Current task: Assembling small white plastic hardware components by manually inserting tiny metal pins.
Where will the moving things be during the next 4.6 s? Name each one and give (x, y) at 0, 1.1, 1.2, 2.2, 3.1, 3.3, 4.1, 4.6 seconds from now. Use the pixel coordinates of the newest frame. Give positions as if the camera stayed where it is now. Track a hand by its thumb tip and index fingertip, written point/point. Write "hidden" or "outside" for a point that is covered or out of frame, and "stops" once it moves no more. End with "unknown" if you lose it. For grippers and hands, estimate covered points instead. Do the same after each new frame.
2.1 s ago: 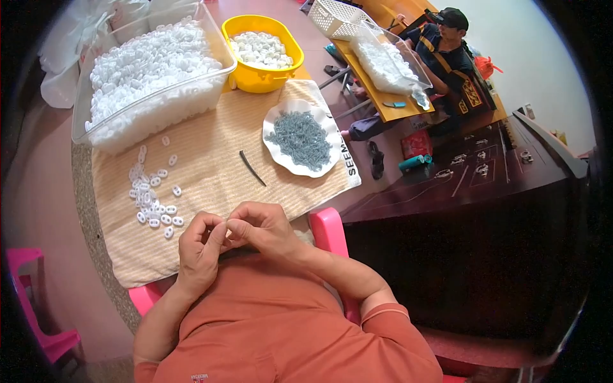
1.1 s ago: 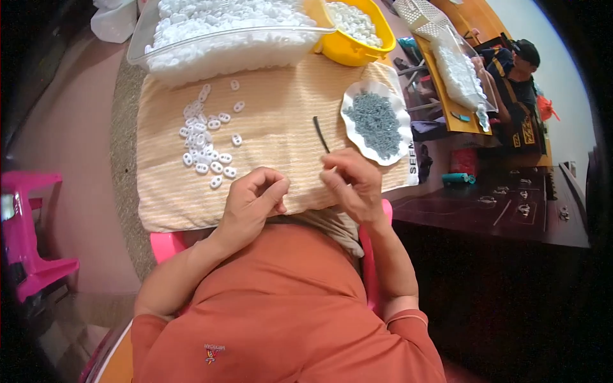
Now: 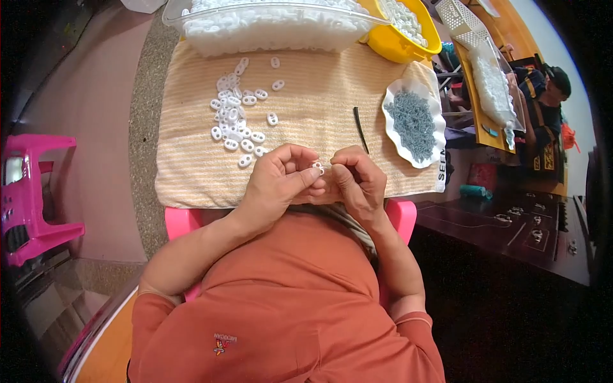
left hand: (315, 169)/(318, 160) (315, 171)/(318, 163) (315, 171)/(318, 163) (314, 171)/(318, 163) (315, 169)/(319, 163) (315, 170)/(320, 164) (313, 172)/(318, 163) (317, 181)/(322, 172)
right hand: (337, 166)/(337, 168) (328, 169)/(328, 172) (327, 170)/(328, 172) (329, 166)/(328, 174) (329, 168)/(326, 171) (328, 168)/(325, 173) (326, 141)/(322, 137) (280, 126)/(278, 119)

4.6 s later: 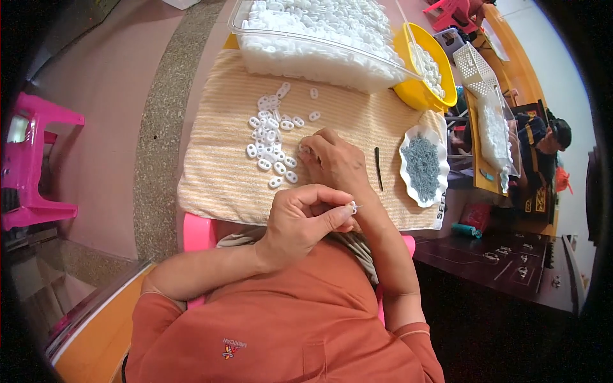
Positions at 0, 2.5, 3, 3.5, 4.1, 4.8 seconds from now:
white oval two-hole plastic shell: (306, 149) (351, 191) (349, 192) stops
small white plastic insert: (352, 208) hidden (339, 194) stops
tiny metal pin: (358, 206) hidden (344, 193) hidden hidden hidden
right hand: (309, 154)/(308, 147) (350, 199)/(347, 179) (349, 201)/(346, 181) (346, 202)/(341, 183) (348, 204)/(342, 186) (351, 205)/(344, 187)

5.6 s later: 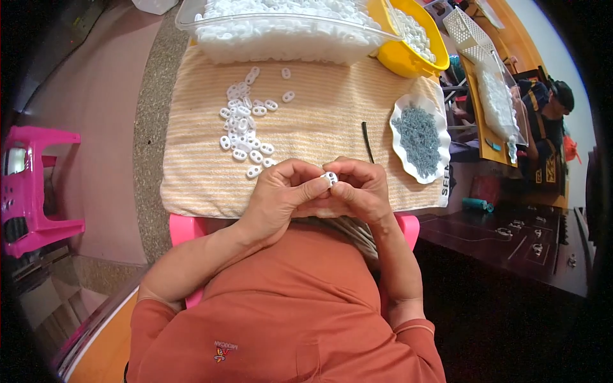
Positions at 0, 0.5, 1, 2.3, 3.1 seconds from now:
left hand: (322, 180)/(323, 176) (323, 184)/(318, 183) (325, 185)/(320, 184) (325, 184)/(326, 187) (336, 192)/(332, 198)
right hand: (334, 187)/(325, 169) (332, 194)/(326, 173) (329, 195)/(325, 173) (362, 85)/(363, 75) (280, 122)/(272, 109)

